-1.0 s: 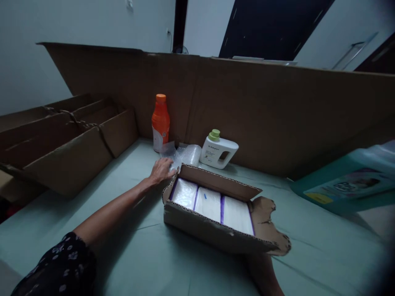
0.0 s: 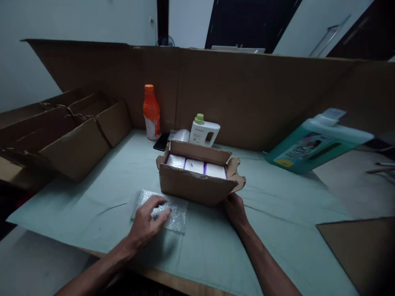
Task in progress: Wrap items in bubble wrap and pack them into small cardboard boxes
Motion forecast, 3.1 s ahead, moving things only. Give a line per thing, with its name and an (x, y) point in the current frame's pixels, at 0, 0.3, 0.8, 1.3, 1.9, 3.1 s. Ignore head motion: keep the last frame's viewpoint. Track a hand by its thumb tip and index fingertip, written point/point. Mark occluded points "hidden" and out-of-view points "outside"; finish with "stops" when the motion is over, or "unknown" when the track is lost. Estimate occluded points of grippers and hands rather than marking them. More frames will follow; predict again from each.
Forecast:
small cardboard box of white and purple packs: (197, 175) (195, 171) (188, 159) stops
short bubble wrap sheet: (162, 211) (152, 207) (152, 207) (159, 208) (164, 210) (176, 208)
left hand: (169, 208)/(168, 202) (168, 185)/(165, 166) (159, 266)/(176, 227) (159, 247)/(169, 222) (139, 200)/(146, 189) (151, 202)/(149, 200)
right hand: (221, 193)/(220, 194) (217, 186)/(212, 185) (205, 202)/(200, 197) (168, 219)/(163, 210) (190, 207)/(188, 200) (209, 216)/(212, 212)

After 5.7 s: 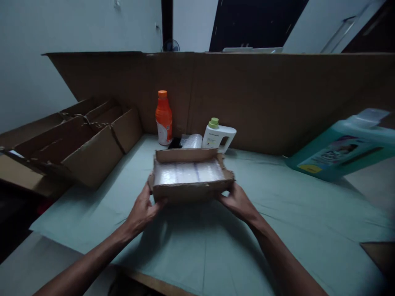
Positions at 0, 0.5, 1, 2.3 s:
small cardboard box of white and purple packs: (190, 177) (135, 148) (137, 130) (136, 132)
left hand: (165, 196)/(159, 179) (140, 178)/(129, 167) (146, 157)/(135, 149) (176, 208)/(174, 192)
right hand: (212, 191)/(211, 176) (154, 155)/(155, 148) (151, 155)/(148, 150) unknown

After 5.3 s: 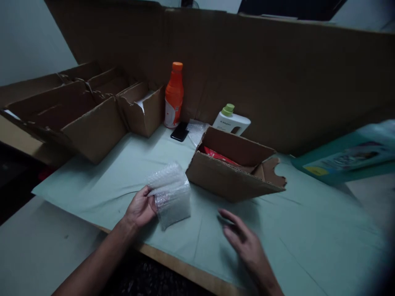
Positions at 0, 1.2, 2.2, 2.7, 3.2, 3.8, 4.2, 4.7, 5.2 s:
long bubble wrap strip: (170, 194) (173, 198) (199, 213) (213, 224) (210, 244) (209, 224) (206, 215) (204, 230) (200, 231)
long bubble wrap strip: hidden (222, 226) (252, 236) (252, 236) (252, 236) hidden hidden hidden hidden
left hand: (157, 184)/(165, 179) (145, 189)/(148, 186) (195, 226)/(202, 207) (208, 244)/(205, 214) (183, 226)/(182, 211) (182, 212)/(180, 193) (178, 202)/(178, 186) (173, 208)/(175, 206) (168, 216)/(170, 218)
right hand: (225, 225)/(221, 212) (253, 235)/(255, 236) (216, 228)/(208, 217) (224, 228)/(216, 220) (235, 238)/(226, 237) (239, 237)/(244, 220) (236, 222)/(246, 209) (239, 232)/(236, 232) (228, 190)/(236, 184)

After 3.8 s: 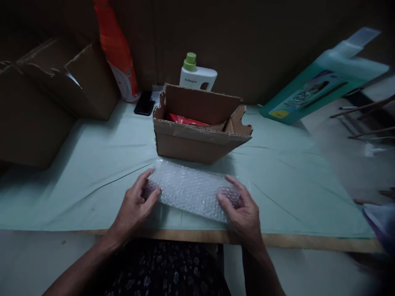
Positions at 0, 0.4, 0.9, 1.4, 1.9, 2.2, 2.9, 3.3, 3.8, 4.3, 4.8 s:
small cardboard box of red packets: (197, 126) (197, 126) (197, 126) (197, 126) (194, 112) (196, 105) (194, 107) stops
long bubble wrap strip: (190, 191) (188, 183) (188, 196) (183, 198) (183, 197) (183, 197) (177, 195) (182, 196) (184, 185) (183, 189) (179, 190)
left hand: (159, 189)/(155, 171) (157, 180)/(154, 164) (153, 187)/(155, 185) (149, 197)/(152, 198) (164, 135)/(164, 124) (164, 142)/(161, 130) (161, 218)/(155, 193) (168, 226)/(174, 218) (169, 219)/(178, 210) (171, 210)/(178, 203) (174, 211)/(178, 194)
right hand: (217, 193)/(221, 177) (215, 180)/(223, 166) (218, 188)/(217, 188) (204, 154)/(212, 146) (201, 141)/(207, 137) (208, 138)/(213, 132) (189, 164)/(182, 151) (196, 240)/(180, 222) (193, 207)/(195, 186) (193, 212)/(186, 202) (188, 208)/(183, 198)

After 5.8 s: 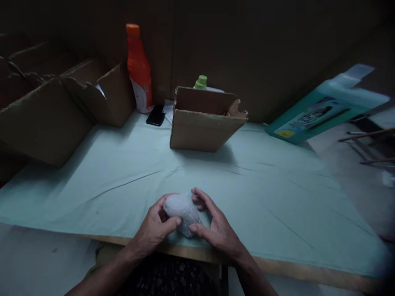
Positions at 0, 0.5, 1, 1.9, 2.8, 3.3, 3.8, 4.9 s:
small cardboard box of red packets: (204, 120) (204, 120) (208, 118) (208, 116) (187, 131) (67, 134) (64, 126) (64, 126)
long bubble wrap strip: (182, 212) (204, 201) (232, 104) (66, 115) stops
left hand: (182, 217)/(181, 198) (186, 126)/(192, 112) (184, 131)/(189, 129) (177, 128)/(169, 102) (167, 162)/(148, 137) (88, 169)/(51, 158) (113, 180)/(94, 168) (127, 187)/(121, 175)
right hand: (188, 222)/(190, 195) (211, 201)/(206, 196) (237, 106)/(231, 102) (249, 106)/(243, 108) (207, 148)/(210, 144) (110, 150)/(113, 130) (110, 167)/(105, 161) (156, 221)/(151, 203)

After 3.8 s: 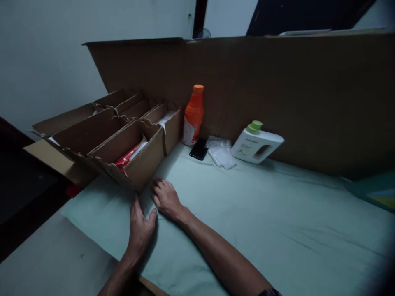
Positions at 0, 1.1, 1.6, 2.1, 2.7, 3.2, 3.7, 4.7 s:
long bubble wrap strip: (139, 149) (139, 149) (139, 149) (139, 149) (142, 137) (209, 140) hidden hidden
left hand: (153, 211)/(140, 194) (165, 224)/(159, 207) (195, 193)/(198, 190) (205, 194)/(205, 195) (203, 195)/(205, 196) (204, 195)/(205, 196) (205, 195)/(205, 195) (207, 197)/(206, 193)
right hand: (152, 197)/(149, 189) (192, 285)/(188, 255) (201, 278)/(186, 262) (139, 149)/(137, 145) (150, 134)/(151, 129) (194, 118)/(193, 116) (163, 117)/(164, 116) (143, 120)/(143, 121)

